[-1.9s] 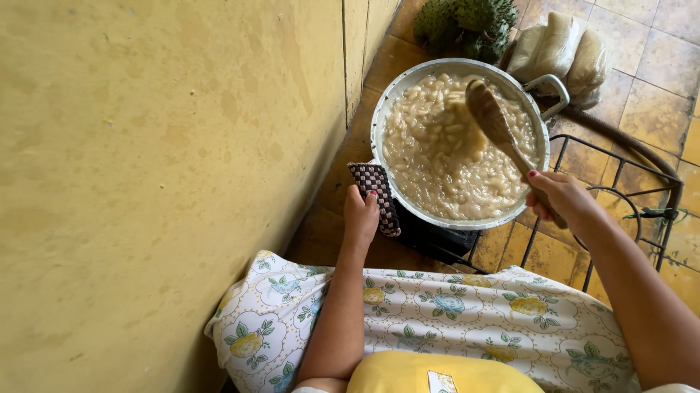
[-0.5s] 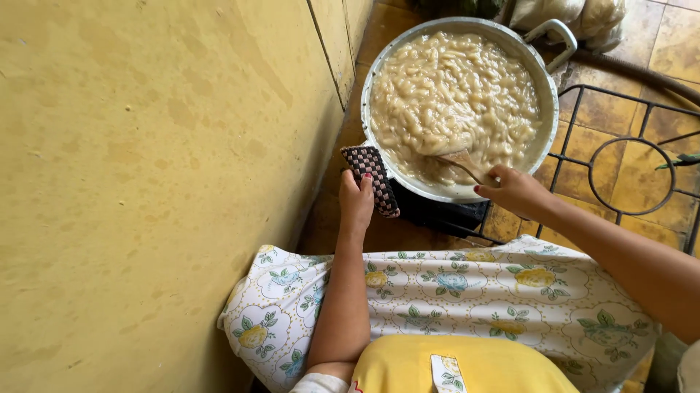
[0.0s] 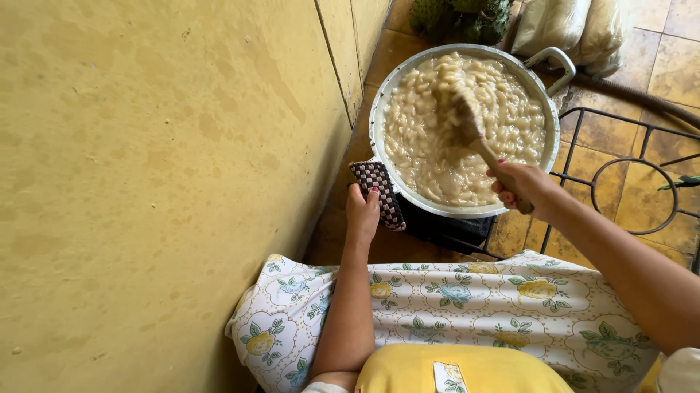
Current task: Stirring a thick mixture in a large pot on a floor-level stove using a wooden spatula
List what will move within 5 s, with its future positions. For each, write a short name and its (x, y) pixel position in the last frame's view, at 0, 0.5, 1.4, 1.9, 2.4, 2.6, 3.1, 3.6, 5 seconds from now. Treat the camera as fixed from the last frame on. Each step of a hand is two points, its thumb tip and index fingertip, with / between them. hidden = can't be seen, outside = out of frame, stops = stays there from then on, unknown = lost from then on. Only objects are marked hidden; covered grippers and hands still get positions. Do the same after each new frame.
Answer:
wooden spatula: (483, 150) (535, 165) (433, 181) (488, 143) (543, 167) (587, 186) (526, 156) (516, 120) (541, 163)
right hand: (500, 163)/(494, 169) (572, 182)/(566, 202) (444, 206)/(454, 209) (503, 156)/(494, 168) (601, 177)/(607, 186) (626, 196)/(652, 209) (532, 170)/(541, 163) (558, 134)/(560, 121) (554, 179)/(558, 176)

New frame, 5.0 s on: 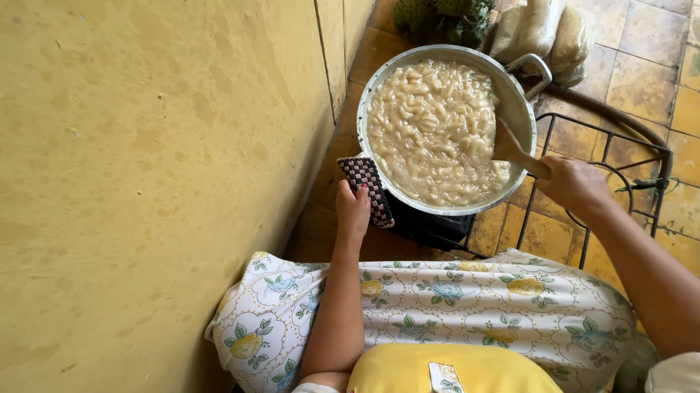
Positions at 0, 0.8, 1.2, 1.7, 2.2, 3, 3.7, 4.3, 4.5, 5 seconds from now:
wooden spatula: (526, 162) (554, 125) (528, 173) (479, 132) (570, 152) (456, 151) (492, 137) (528, 151) (521, 157) (514, 143)
checkered woven pot holder: (367, 189) (369, 188) (367, 187) (368, 188) (369, 188) (367, 187) (365, 186) (355, 186) (344, 183) (323, 174)
left hand: (361, 189)/(358, 188) (363, 188)/(360, 187) (362, 187)/(359, 187) (364, 187)/(358, 186) (363, 188)/(359, 188) (366, 187)/(357, 185) (360, 187)/(356, 187) (345, 186)/(346, 182) (336, 185)/(339, 182) (311, 175)/(307, 165)
right hand: (538, 177)/(542, 175) (595, 134)/(602, 125) (540, 193)/(548, 191) (507, 157)/(507, 149) (607, 160)/(620, 179) (469, 167)/(477, 171) (510, 164)/(509, 159) (565, 171)/(563, 147) (559, 173)/(554, 154) (554, 160)/(547, 146)

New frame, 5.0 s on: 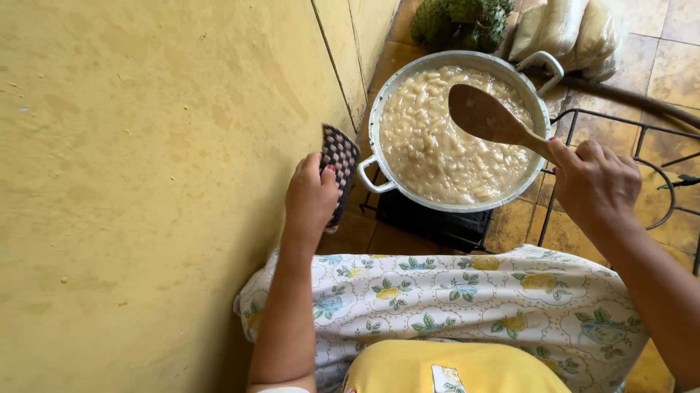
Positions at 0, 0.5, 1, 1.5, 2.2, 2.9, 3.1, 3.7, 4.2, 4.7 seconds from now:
wooden spatula: (522, 134) (510, 112) (494, 100) (527, 119) (485, 193) (461, 145) (484, 132) (538, 130) (549, 130) (495, 131)
checkered woven pot holder: (339, 169) (398, 214) (347, 200) (371, 182) (377, 182) stops
left hand: (328, 170)/(324, 162) (389, 216)/(380, 223) (343, 200)/(340, 209) (366, 184)/(358, 184) (373, 185)/(363, 184) (372, 184)/(365, 181) (374, 184)/(366, 181) (377, 185)/(363, 183) (375, 183)/(362, 183) (379, 192)/(363, 183)
right hand: (562, 148)/(554, 135) (543, 116)/(536, 105) (533, 111)/(520, 98) (571, 140)/(568, 127) (505, 212)/(502, 197) (474, 157)/(479, 156) (504, 147)/(502, 145) (589, 133)/(594, 122) (569, 144)/(573, 143) (510, 138)/(509, 128)

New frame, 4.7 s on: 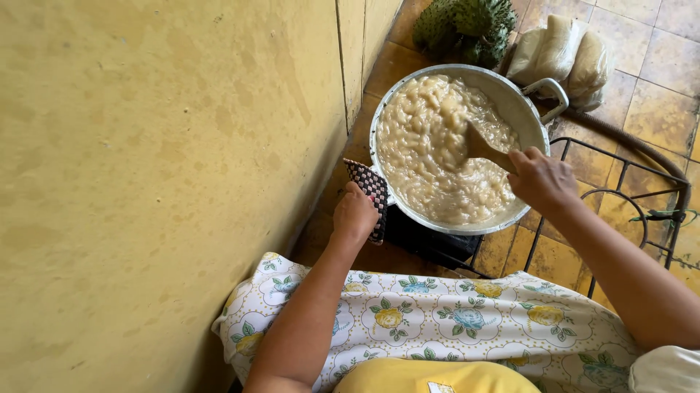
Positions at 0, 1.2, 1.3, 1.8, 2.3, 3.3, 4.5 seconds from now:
wooden spatula: (498, 157) (508, 172) (501, 166) (532, 145) (539, 189) (568, 146) (473, 164)
right hand: (513, 167)/(513, 156) (514, 189)/(517, 182) (508, 184)/(510, 169) (571, 150)/(578, 148) (554, 210)/(557, 201) (608, 150)/(619, 152) (489, 180)/(493, 179)

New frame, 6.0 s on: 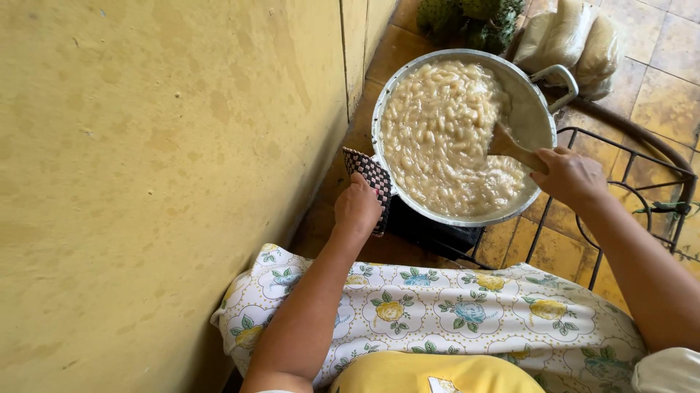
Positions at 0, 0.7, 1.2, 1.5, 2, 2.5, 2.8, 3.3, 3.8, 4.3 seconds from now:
wooden spatula: (522, 154) (569, 135) (531, 166) (502, 155) (581, 147) (515, 197) (482, 183) (498, 156) (525, 163) (569, 145)
right hand: (532, 170)/(536, 162) (612, 147)/(626, 149) (545, 183)/(549, 184) (520, 169)/(518, 166) (620, 155)/(638, 163) (524, 216)/(533, 216) (486, 198)/(493, 190) (520, 174)/(511, 184) (556, 184)/(561, 194) (600, 162)/(605, 160)

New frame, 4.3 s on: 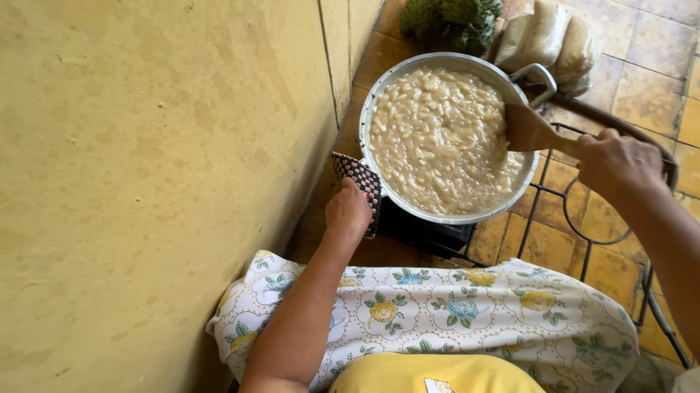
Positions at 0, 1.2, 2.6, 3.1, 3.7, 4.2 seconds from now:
wooden spatula: (555, 140) (574, 143) (568, 188) (471, 187) (481, 146) (504, 161)
right hand: (585, 155)/(590, 152) (610, 150)/(609, 148) (607, 201)/(611, 214) (467, 205)/(477, 197) (500, 160)/(492, 171) (555, 185)/(551, 184)

